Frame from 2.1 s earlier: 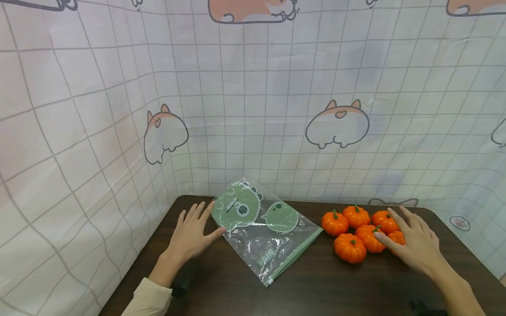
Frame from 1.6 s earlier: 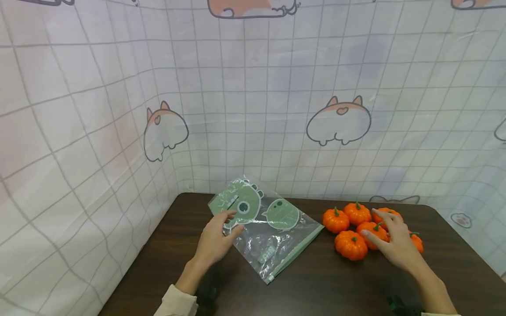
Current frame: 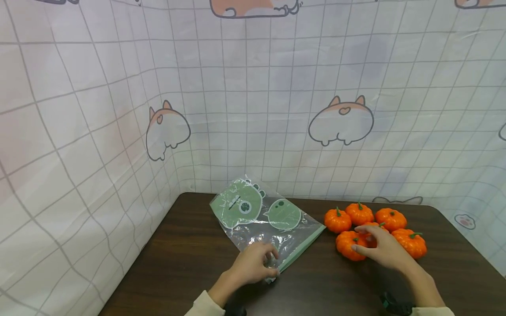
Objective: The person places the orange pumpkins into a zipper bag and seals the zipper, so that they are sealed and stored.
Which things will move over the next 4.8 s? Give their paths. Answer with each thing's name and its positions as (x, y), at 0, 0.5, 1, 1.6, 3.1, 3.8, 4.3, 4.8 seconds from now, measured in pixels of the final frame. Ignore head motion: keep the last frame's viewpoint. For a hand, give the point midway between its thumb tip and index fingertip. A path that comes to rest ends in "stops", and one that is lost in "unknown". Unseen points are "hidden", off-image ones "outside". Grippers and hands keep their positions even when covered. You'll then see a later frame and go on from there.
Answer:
clear zipper bag with green cartoon print: (266, 227) (265, 226) (264, 225) (264, 224) (262, 217) stops
small orange pumpkin: (351, 246) (345, 247) (344, 248) (344, 248) (344, 248) (345, 248) (344, 247) (341, 242)
left hand: (277, 262) (274, 266) (269, 264) (264, 260) (256, 235) stops

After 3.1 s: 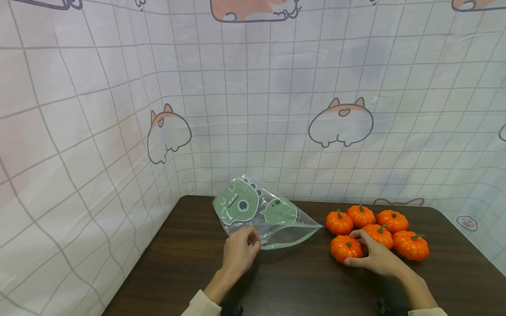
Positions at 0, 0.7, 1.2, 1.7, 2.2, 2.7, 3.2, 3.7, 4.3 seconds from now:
small orange pumpkin: (346, 249) (347, 249) (345, 248) (343, 243) (335, 239) (323, 241) (315, 243) (303, 245) (293, 243)
right hand: (343, 244) (343, 243) (341, 241) (340, 237) (333, 234) (322, 236) (314, 238) (301, 239) (291, 238)

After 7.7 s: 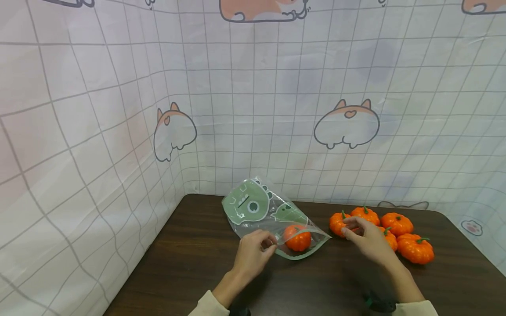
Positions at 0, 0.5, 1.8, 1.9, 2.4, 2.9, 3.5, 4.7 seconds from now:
small orange pumpkin: (387, 239) (387, 239) (375, 241) (372, 241) (367, 241) (367, 240) (369, 237) (360, 226)
right hand: (337, 222) (373, 219) (373, 228) (371, 230) (364, 235) (365, 235) (367, 232) (358, 222)

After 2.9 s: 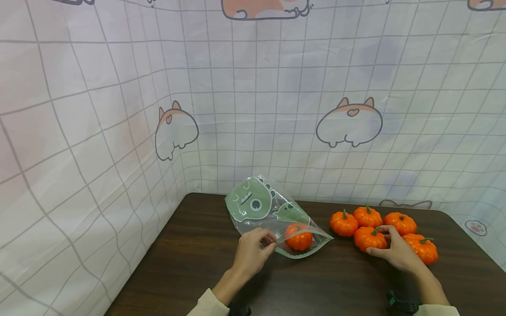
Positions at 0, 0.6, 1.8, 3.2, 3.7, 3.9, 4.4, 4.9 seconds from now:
small orange pumpkin: (370, 240) (372, 237) (363, 226) (331, 232) (320, 240) (317, 243) (311, 252) (308, 254)
right hand: (367, 234) (369, 231) (361, 222) (331, 226) (321, 234) (318, 236) (311, 245) (309, 247)

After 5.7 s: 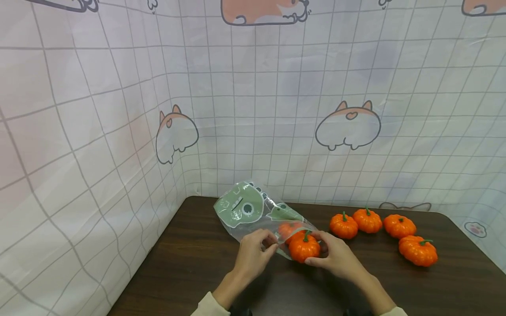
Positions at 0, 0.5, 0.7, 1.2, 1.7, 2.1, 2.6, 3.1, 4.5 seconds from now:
clear zipper bag with green cartoon print: (264, 221) (264, 221) (263, 221) (262, 221) (262, 221) (258, 224) (254, 226) (259, 225) (274, 221)
small orange pumpkin: (291, 232) (290, 232) (290, 232) (288, 231) (286, 229) (281, 228) (273, 226) (279, 228) (287, 228)
small orange pumpkin: (304, 248) (300, 251) (300, 250) (299, 248) (297, 247) (294, 245) stops
left hand: (276, 241) (276, 242) (277, 243) (278, 244) (279, 246) (281, 247) (281, 248) (279, 248) (262, 242)
right hand: (305, 243) (302, 244) (302, 245) (304, 246) (303, 247) (299, 246) (295, 246) (301, 247) (330, 236)

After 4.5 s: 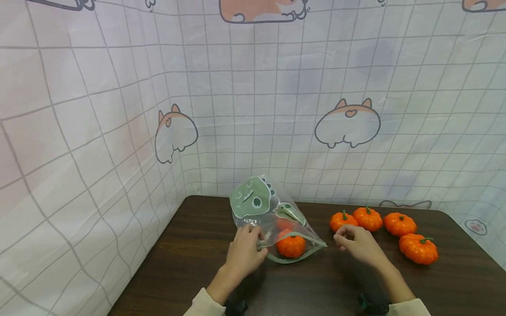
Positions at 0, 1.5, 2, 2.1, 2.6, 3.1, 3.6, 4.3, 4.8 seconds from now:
small orange pumpkin: (344, 223) (344, 224) (343, 225) (344, 226) (345, 232) (345, 234) stops
left hand: (262, 241) (249, 245) (253, 243) (253, 243) (255, 241) stops
right hand: (331, 235) (341, 218) (338, 221) (338, 222) (338, 227) (340, 230) stops

